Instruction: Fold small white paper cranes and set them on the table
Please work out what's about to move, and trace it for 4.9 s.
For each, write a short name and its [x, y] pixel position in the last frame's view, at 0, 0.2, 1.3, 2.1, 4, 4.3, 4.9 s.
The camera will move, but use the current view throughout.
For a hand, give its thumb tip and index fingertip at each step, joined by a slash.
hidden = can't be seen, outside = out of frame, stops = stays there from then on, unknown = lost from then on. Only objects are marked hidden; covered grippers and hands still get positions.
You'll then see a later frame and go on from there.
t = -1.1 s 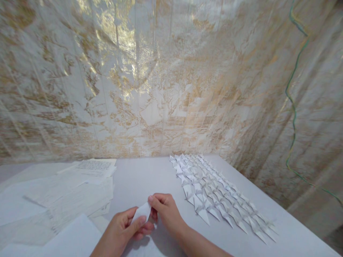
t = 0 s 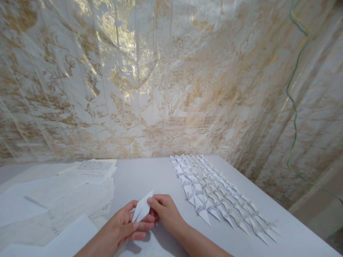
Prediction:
white paper crane: [143, 208] [141, 214] [139, 213] [143, 209] [132, 202] [132, 204] [135, 208]
left hand: [144, 220]/[147, 209] [141, 231]/[147, 213] [141, 204]/[143, 207] [138, 207]/[134, 217] [131, 202]/[130, 209] [132, 203]/[131, 211] [138, 204]/[137, 210]
right hand: [147, 196]/[152, 212] [145, 204]/[146, 194] [143, 210]/[140, 212] [151, 194]/[152, 202] unknown

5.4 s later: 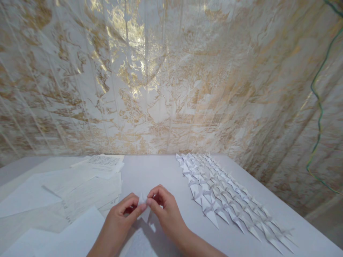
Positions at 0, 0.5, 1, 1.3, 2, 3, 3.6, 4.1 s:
white paper crane: [145, 208] [145, 209] [141, 212] [142, 212] [143, 201] [144, 209] [148, 207] [148, 206]
left hand: [147, 203]/[137, 217] [145, 203]/[134, 216] [143, 202]/[136, 215] [145, 199]/[136, 213] [145, 201]/[143, 213] [143, 198]/[141, 206] [149, 203]/[143, 214] [147, 202]/[143, 215]
right hand: [147, 200]/[148, 204] [148, 200]/[150, 202] [144, 205]/[148, 205] [148, 202]/[149, 206] [146, 202]/[150, 208] [144, 200]/[151, 212] [147, 200]/[152, 208] [148, 199]/[150, 204]

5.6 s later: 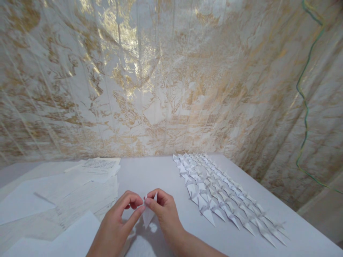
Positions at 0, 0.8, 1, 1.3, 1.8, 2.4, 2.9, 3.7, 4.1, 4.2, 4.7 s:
white paper crane: [148, 211] [149, 214] [148, 215] [149, 213] [147, 207] [154, 205] [150, 203] [143, 206] stops
left hand: [145, 205]/[140, 210] [142, 204]/[139, 211] [142, 203]/[140, 209] [143, 204]/[139, 210] [142, 201]/[139, 211] [143, 201]/[141, 211] [144, 206]/[141, 213] [139, 200]/[137, 211] [139, 197]/[136, 212] stops
right hand: [145, 200]/[147, 201] [143, 202]/[146, 206] [143, 204]/[145, 207] [143, 202]/[144, 208] [143, 205]/[138, 209] [143, 204]/[141, 209] [146, 203]/[148, 207] [146, 198]/[147, 205] [148, 198]/[147, 199] [148, 201]/[146, 194] [148, 203]/[145, 204]

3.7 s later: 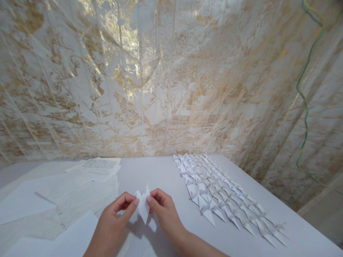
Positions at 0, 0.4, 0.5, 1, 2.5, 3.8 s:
left hand: [140, 199]/[137, 210] [139, 197]/[136, 212] [138, 196]/[135, 211] [138, 197]/[136, 210] [144, 203]/[138, 212] [146, 209]/[142, 207]
right hand: [146, 197]/[147, 204] [148, 197]/[147, 199] [149, 200]/[147, 193] [148, 202]/[145, 203] [144, 200]/[150, 203] [142, 203]/[148, 208]

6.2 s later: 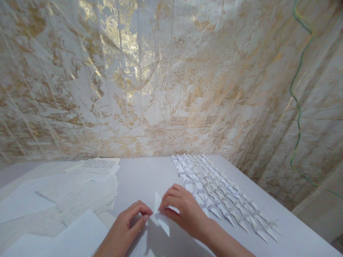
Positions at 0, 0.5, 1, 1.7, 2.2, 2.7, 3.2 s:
white paper crane: [158, 216] [210, 219] [216, 219] [205, 220] stops
left hand: [150, 214]/[150, 222] [153, 220]/[152, 229] [187, 242]/[197, 225] [193, 235]/[201, 220] [198, 234]/[205, 219] [189, 232]/[195, 215] [185, 209]/[193, 199]
right hand: [158, 209]/[159, 215] [215, 221]/[215, 230] [222, 220]/[223, 230] [214, 225]/[211, 229] [214, 228]/[210, 232] [214, 225]/[210, 230] [214, 223]/[210, 228]

